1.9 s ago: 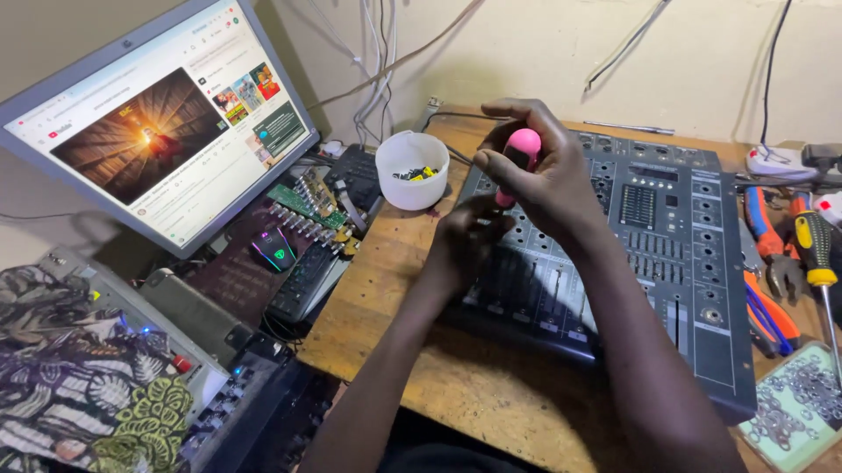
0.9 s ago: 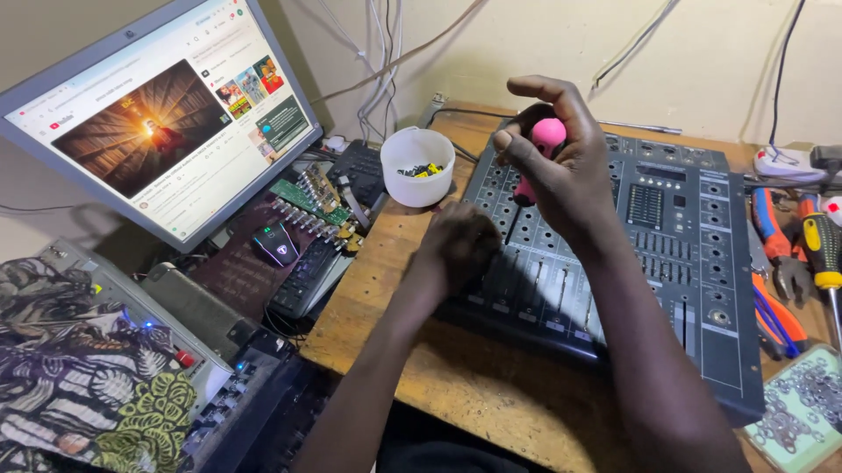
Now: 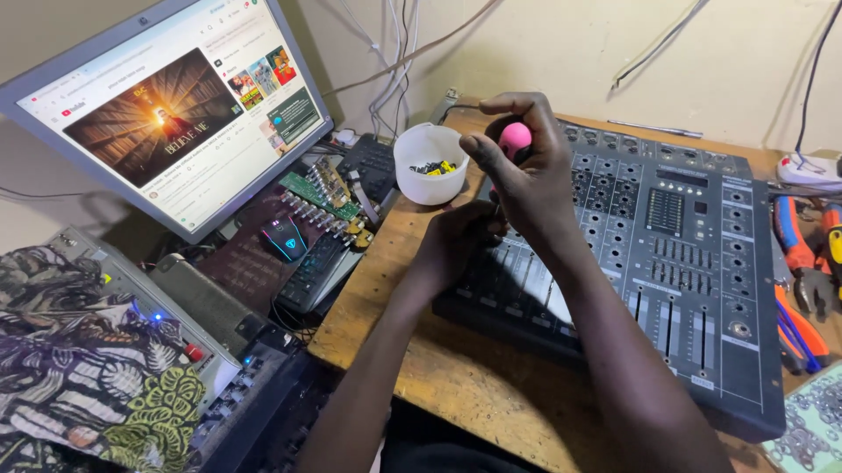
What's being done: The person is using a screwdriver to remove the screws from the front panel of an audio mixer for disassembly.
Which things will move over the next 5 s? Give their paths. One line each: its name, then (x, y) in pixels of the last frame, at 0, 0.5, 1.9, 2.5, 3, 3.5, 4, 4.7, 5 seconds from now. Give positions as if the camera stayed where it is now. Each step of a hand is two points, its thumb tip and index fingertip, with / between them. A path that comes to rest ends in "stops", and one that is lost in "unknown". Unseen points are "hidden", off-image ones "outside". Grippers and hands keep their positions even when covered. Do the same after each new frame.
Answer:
pink and black screwdriver: (503, 185) (492, 180) (511, 180) (496, 187) (493, 186) (490, 186) (489, 189) (484, 194) (485, 187)
left hand: (496, 226)/(506, 212) (494, 221)/(506, 212) (512, 229)/(517, 214) (507, 231)/(500, 222) (509, 231)/(490, 228) (495, 222)/(498, 212) (500, 225)/(492, 223) (502, 225)/(478, 226) (489, 218)/(502, 212)
right hand: (464, 139)/(489, 107) (471, 125)/(471, 104) (538, 132)/(507, 121) (496, 100)/(479, 128) (477, 93)/(462, 118) (461, 106)/(465, 128) (454, 108)/(449, 123) (474, 123)/(458, 135) (490, 127)/(461, 138)

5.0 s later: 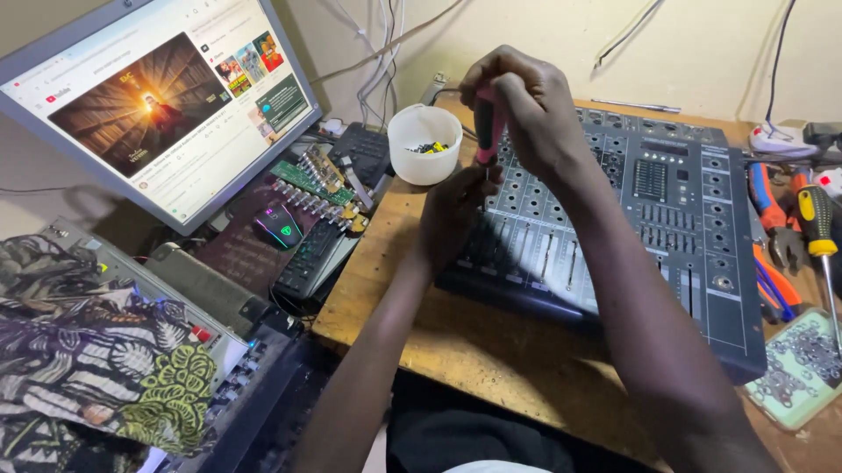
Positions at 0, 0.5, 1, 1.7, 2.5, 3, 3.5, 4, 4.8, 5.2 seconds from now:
pink and black screwdriver: (487, 148) (496, 148) (518, 134) (630, 142) (598, 204) (605, 223) (740, 194) (738, 227) (649, 225) (665, 230)
left hand: (489, 183)/(501, 177) (501, 183)/(508, 180) (481, 206)/(482, 201) (518, 224)/(522, 219) (519, 235)/(513, 230) (539, 230)/(537, 226) (557, 219)/(562, 217) (684, 236)/(686, 235) (558, 233)/(569, 225) (532, 234)/(537, 225)
right hand: (494, 83)/(466, 94) (460, 99)/(468, 77) (494, 66)/(498, 48) (594, 151)/(588, 163) (575, 231)/(575, 221) (584, 245)/(584, 230) (716, 205)/(709, 214) (705, 233)/(705, 237) (621, 238)/(616, 232) (638, 244)/(634, 233)

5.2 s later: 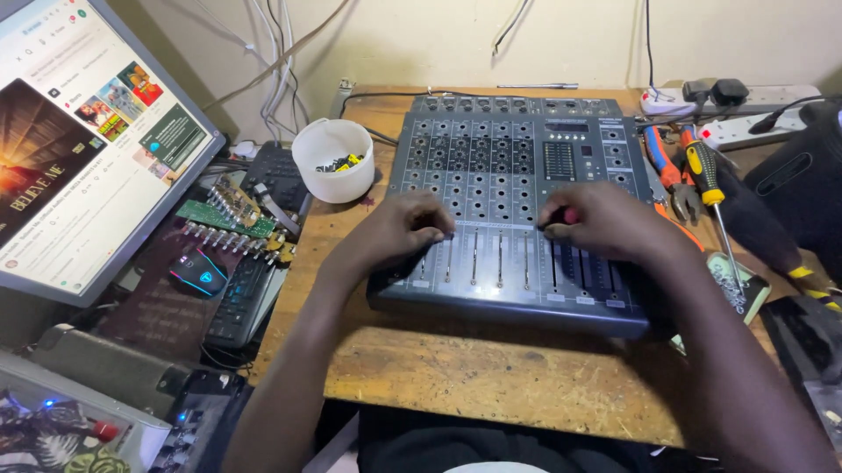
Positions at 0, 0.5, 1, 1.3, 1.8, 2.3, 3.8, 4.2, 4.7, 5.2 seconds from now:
pink and black screwdriver: (568, 215) (655, 220) (457, 203) (369, 230) (361, 226) (370, 230) (386, 248) (375, 259) (391, 257) (381, 231)
left hand: (446, 243)/(448, 233) (386, 248)/(408, 225) (382, 276)/(390, 256) (378, 286)/(387, 260) (379, 276)/(388, 262) (380, 276)/(388, 262) (407, 277)/(391, 276) (398, 280)/(403, 271) (421, 284)/(388, 294) (409, 272)/(378, 275)
right hand: (546, 234)/(543, 222) (597, 164)/(588, 156) (460, 107)/(455, 80) (342, 151)/(332, 123) (335, 149)/(326, 123) (313, 175)/(297, 151) (340, 158)/(340, 189) (303, 224)/(310, 224) (352, 261)/(354, 185) (331, 255)/(351, 182)

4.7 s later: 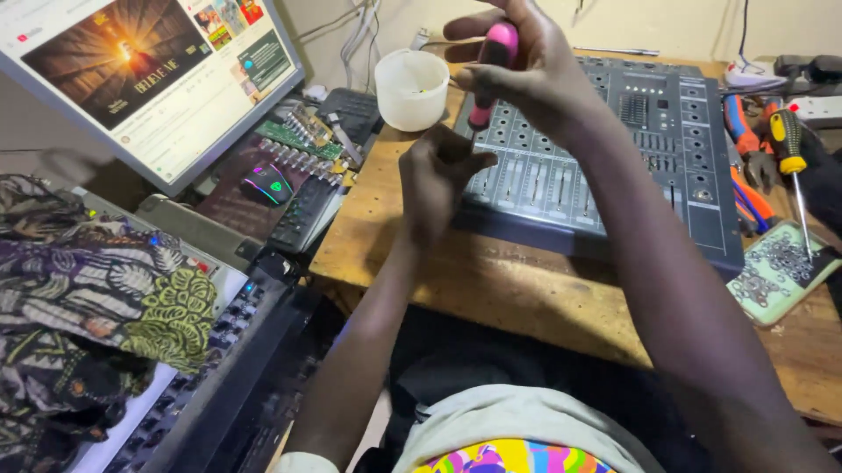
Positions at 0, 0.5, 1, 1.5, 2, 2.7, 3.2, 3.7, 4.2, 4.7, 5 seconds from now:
pink and black screwdriver: (482, 109) (473, 91) (479, 47) (526, 32) (504, 83) (497, 84) (497, 84) (494, 81) (491, 82) (493, 80) (493, 87)
left hand: (497, 157)/(464, 161) (482, 156)/(454, 154) (448, 157)/(452, 141) (490, 153)/(486, 145) (483, 145)/(492, 131) (487, 151)/(485, 139) (495, 154)/(481, 143) (495, 155)/(480, 143) (490, 150)/(484, 138) (489, 153)/(496, 132) (487, 168)/(488, 145)
right hand: (460, 80)/(468, 21) (428, 103)/(453, 44) (460, 70)/(461, 41) (507, 48)/(514, 3) (485, 96)/(487, 55) (482, 79)/(481, 27) (477, 48)/outside (493, 36)/outside (481, 41)/outside outside/(484, 1) outside

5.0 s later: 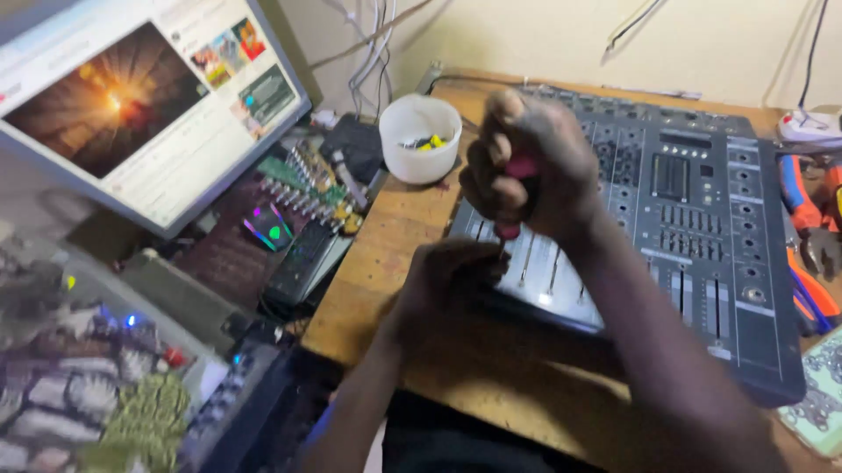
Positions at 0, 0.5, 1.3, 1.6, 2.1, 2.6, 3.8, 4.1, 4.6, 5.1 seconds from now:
pink and black screwdriver: (509, 219) (498, 222) (535, 221) (525, 229) (534, 221) (602, 185) (726, 184) (609, 222) (560, 230) (546, 240)
left hand: (501, 282)/(502, 254) (505, 268)/(510, 241) (517, 262)/(532, 242) (549, 285)/(512, 195) (501, 276)/(507, 259) (532, 249)/(537, 239) (628, 249)/(644, 238) (575, 286)/(577, 268) (538, 283)/(537, 272) (537, 290)/(527, 281)
right hand: (506, 105)/(505, 151) (478, 190)/(460, 144) (482, 197)/(478, 144) (471, 206)/(471, 143) (499, 154)/(496, 126) (589, 89)/(595, 61) (772, 36)/(790, 24) (596, 109)/(606, 99) (545, 137)/(549, 128) (518, 174)/(495, 148)

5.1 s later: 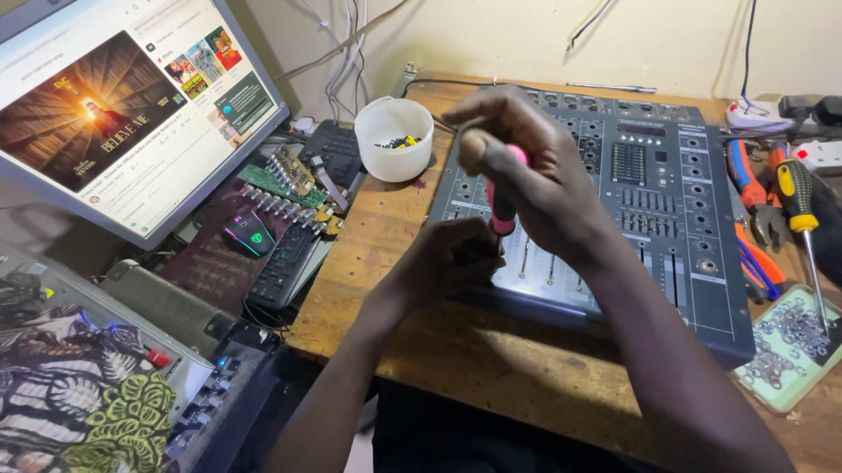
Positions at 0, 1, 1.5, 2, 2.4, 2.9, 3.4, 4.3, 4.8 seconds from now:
pink and black screwdriver: (504, 214) (508, 207) (529, 214) (535, 210) (575, 206) (568, 218) (558, 224) stops
left hand: (503, 267)/(493, 259) (537, 262)/(499, 224) (531, 263)/(510, 220) (540, 250)/(524, 232) (547, 255)/(553, 239) (542, 263)/(548, 258) (544, 274)/(534, 260) (555, 265)/(530, 251) (560, 264)/(544, 247)
right hand: (467, 146)/(449, 127) (471, 178)/(478, 139) (485, 164)/(497, 123) (492, 135)/(508, 108) (548, 122)/(568, 97) (532, 143)/(551, 117) (526, 183)/(523, 157) (532, 132)/(532, 148) (559, 114)/(546, 139)

